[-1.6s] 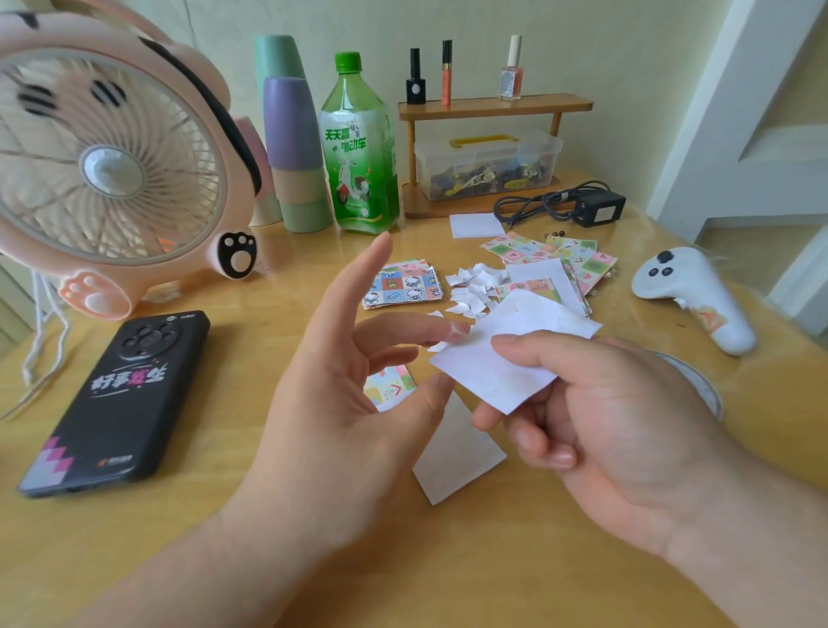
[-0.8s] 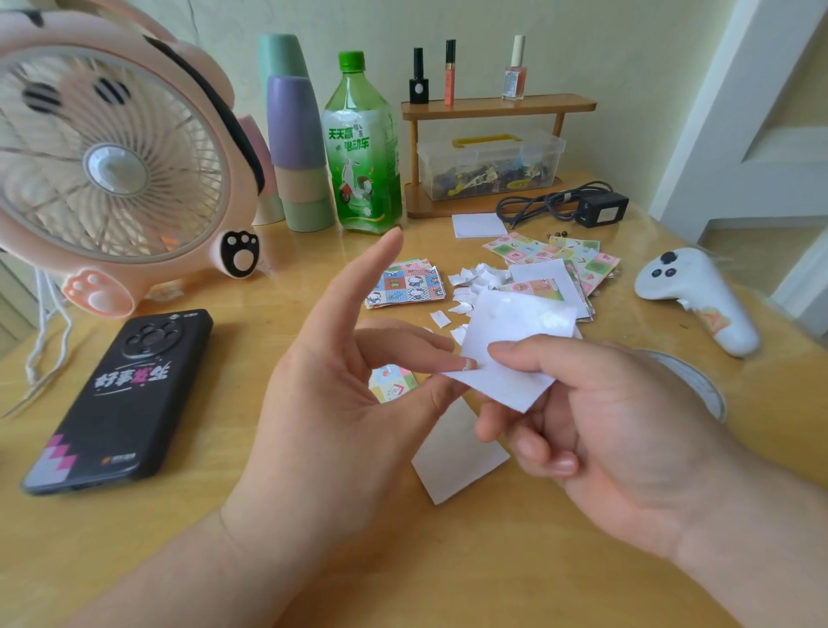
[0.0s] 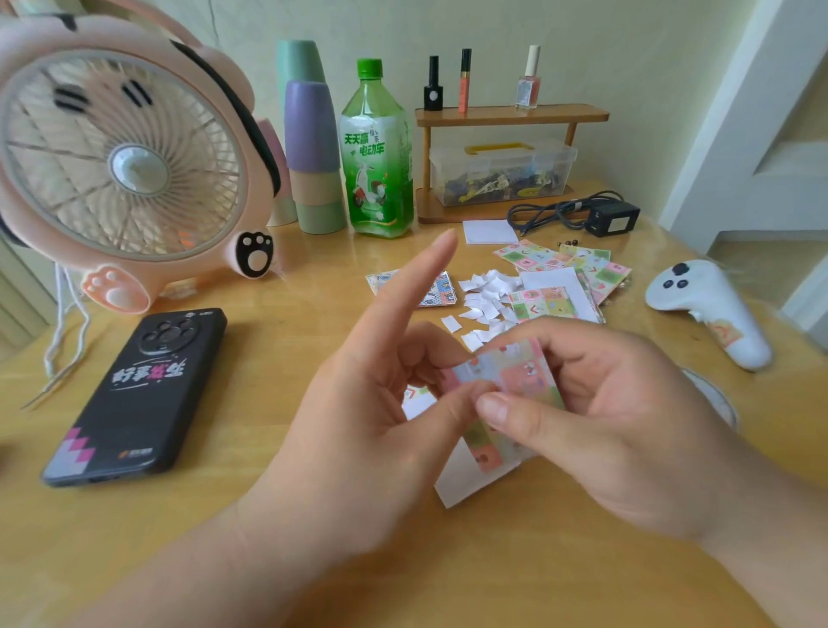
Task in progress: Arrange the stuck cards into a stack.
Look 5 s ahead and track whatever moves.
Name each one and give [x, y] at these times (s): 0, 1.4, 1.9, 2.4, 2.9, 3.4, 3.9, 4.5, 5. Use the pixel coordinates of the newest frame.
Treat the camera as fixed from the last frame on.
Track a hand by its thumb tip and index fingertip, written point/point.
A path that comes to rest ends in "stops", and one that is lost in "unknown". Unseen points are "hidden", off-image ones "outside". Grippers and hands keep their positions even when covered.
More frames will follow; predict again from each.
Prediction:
patterned card with white back: [502, 395] hidden hidden hidden hidden hidden hidden [479, 382] [483, 447]

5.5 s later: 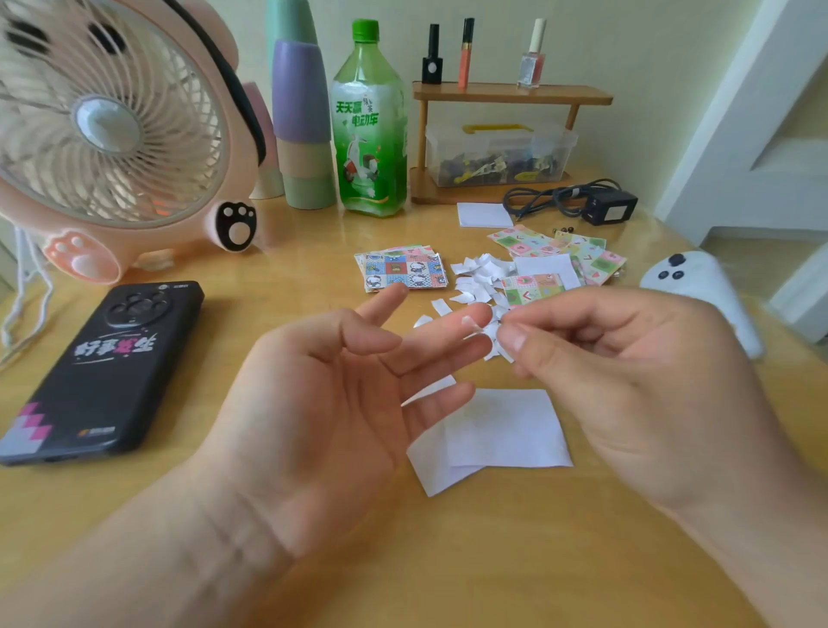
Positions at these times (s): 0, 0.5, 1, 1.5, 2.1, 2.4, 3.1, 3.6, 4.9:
patterned card with white back: [507, 427] [507, 427] [507, 427] [502, 433] [500, 484] [502, 503] stops
tiny piece of double-sided tape: [468, 322] [489, 325] [495, 330] [499, 374] [500, 407] [492, 434] [482, 448] [481, 450] hidden
left hand: [397, 352]/[423, 277] [412, 385]/[416, 256] [433, 390]/[408, 235] [481, 434]/[446, 368] [457, 460]/[470, 417] [461, 474]/[471, 421] [468, 470]/[501, 449] [472, 428]/[502, 448] [485, 351]/[455, 352]
right hand: [499, 333]/[501, 332] [486, 333]/[490, 346] [508, 351]/[499, 363] [509, 380]/[512, 394] [505, 413]/[511, 419] [512, 437]/[518, 448] [498, 442]/[502, 450] [497, 445]/[513, 445] [490, 440]/[517, 450]

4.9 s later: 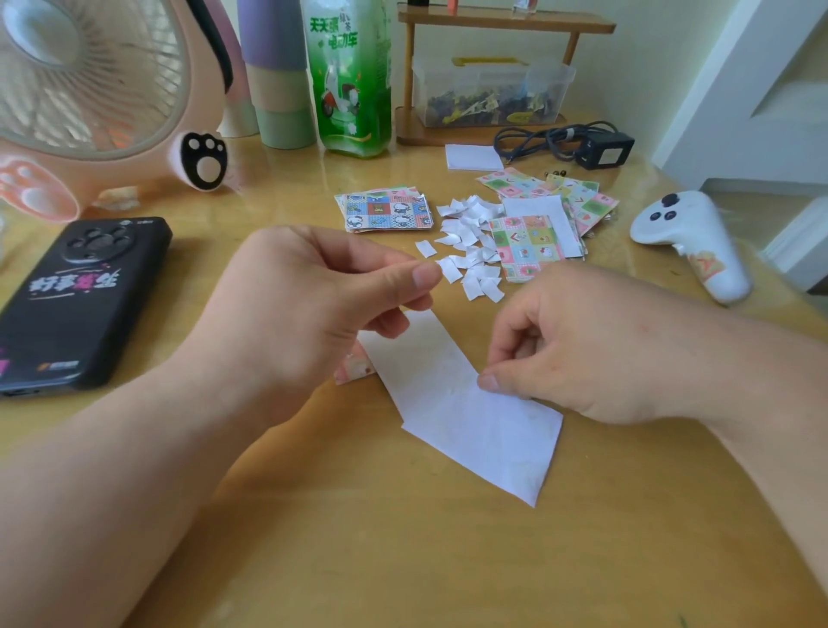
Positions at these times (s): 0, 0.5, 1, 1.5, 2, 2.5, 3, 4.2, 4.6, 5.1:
patterned card with white back: [484, 434] [479, 434] [485, 431] [485, 425] [428, 296] [292, 253] [339, 293] [389, 338] [394, 314] [402, 295]
patterned card with white back: [417, 363] [417, 363] [417, 363] [417, 363] [417, 363] [424, 366] [461, 371] [474, 315] [464, 326] [482, 309]
left hand: [466, 275]/[435, 280] [353, 171]/[339, 301] [437, 275]/[403, 311] [415, 293]/[406, 296] [409, 277]/[417, 278] [277, 229]/[333, 211] [340, 260]/[366, 244] [396, 317]/[418, 279] [431, 287]/[418, 289] [414, 260]/[446, 253]
right hand: [471, 375]/[498, 384] [459, 440]/[467, 345] [469, 438]/[486, 356] [494, 423]/[516, 391] [418, 298]/[442, 311] [373, 383]/[455, 321] [432, 422]/[477, 346] [477, 314]/[402, 275] [470, 314]/[422, 276] [486, 271]/[444, 257]

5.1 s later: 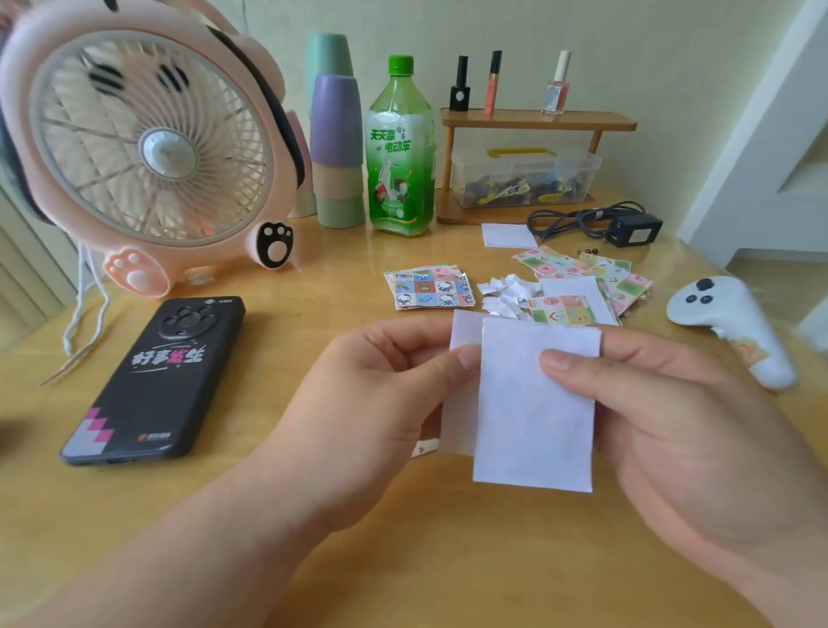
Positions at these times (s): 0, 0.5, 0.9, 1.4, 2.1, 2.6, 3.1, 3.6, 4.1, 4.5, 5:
patterned card with white back: [462, 386] [473, 367] [467, 366] [476, 390] [468, 374] [466, 344] [473, 382] [489, 356] [475, 377] [477, 356] hidden
patterned card with white back: [537, 404] [568, 413] [649, 400] [549, 392] [529, 403] [535, 393] [542, 397] [556, 401] [556, 394] [539, 413] [545, 410]
left hand: [474, 356]/[503, 350] [476, 332]/[455, 353] [447, 337]/[432, 358] [506, 373]/[481, 362] [487, 375]/[483, 372] [478, 375]/[491, 359] [474, 365]/[478, 360] [487, 374]/[502, 374] [463, 366]/[471, 376] [479, 374]/[496, 375] [497, 375]/[501, 373]
right hand: [541, 371]/[500, 353] [554, 361]/[527, 343] [637, 357]/[567, 344] [561, 370]/[512, 339] [542, 379]/[498, 360] [527, 378]/[501, 351] [558, 372]/[513, 344] [564, 367]/[516, 355] [568, 368]/[533, 334] [544, 384]/[506, 363] [550, 377]/[514, 360]

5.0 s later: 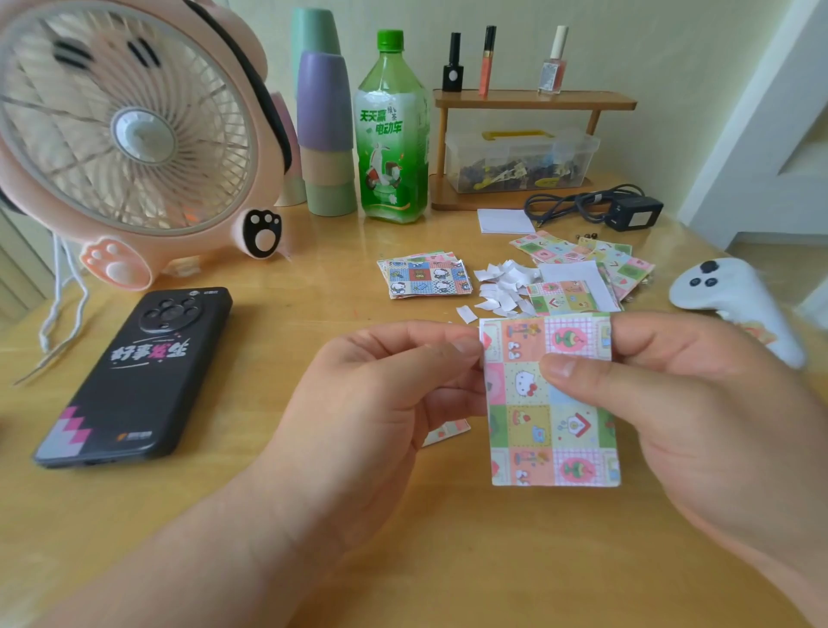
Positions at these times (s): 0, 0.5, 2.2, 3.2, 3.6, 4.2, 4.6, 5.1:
patterned card with white back: hidden hidden [571, 288] [534, 340] [526, 352] [530, 362] [513, 345] [524, 366]
patterned card with white back: [550, 400] [554, 399] [571, 292] [534, 340] [526, 352] [530, 362] [513, 345] [524, 366]
left hand: [497, 363]/[502, 361] [498, 360]/[508, 359] [534, 379]/[563, 328] [492, 357]/[483, 288] [521, 398]/[509, 362] [483, 332]/[492, 384] [509, 381]/[507, 380] [512, 347]/[517, 378]
right hand: [554, 364]/[515, 347] [553, 366]/[515, 348] [593, 332]/[549, 358] [583, 346]/[584, 383] [572, 356]/[581, 384] [551, 372]/[576, 391] [522, 379]/[568, 303] [537, 377]/[524, 406]

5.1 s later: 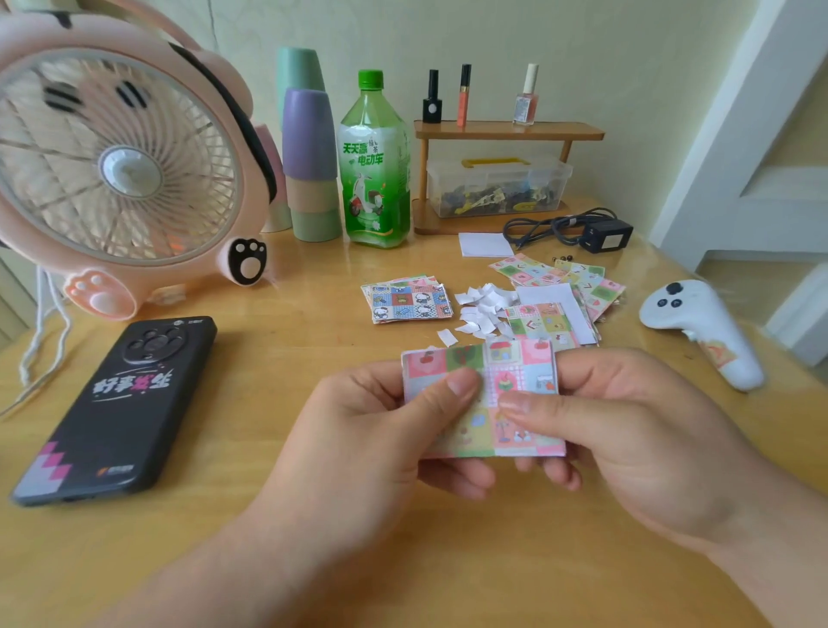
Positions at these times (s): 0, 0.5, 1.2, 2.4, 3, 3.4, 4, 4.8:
patterned card with white back: [484, 399] [501, 415] [490, 442] [584, 292] [574, 321] stops
patterned card with white back: [484, 399] [501, 415] [490, 442] [584, 292] [574, 321] stops
pink and green patterned card: hidden hidden hidden [424, 423] [422, 443] [461, 409] [512, 437] [512, 477]
left hand: [483, 375]/[489, 403] [460, 358]/[492, 421] [454, 356]/[456, 398] [445, 394]/[454, 375] [447, 430]/[454, 363] [437, 345]/[442, 356] [476, 388]/[477, 377] [460, 330]/[469, 419]
right hand: [505, 404]/[495, 432] [530, 367]/[506, 432] [509, 373]/[557, 449] [624, 288]/[622, 284] [509, 391]/[517, 391] [481, 420]/[495, 452] [537, 399]/[534, 377] [597, 439]/[606, 405]

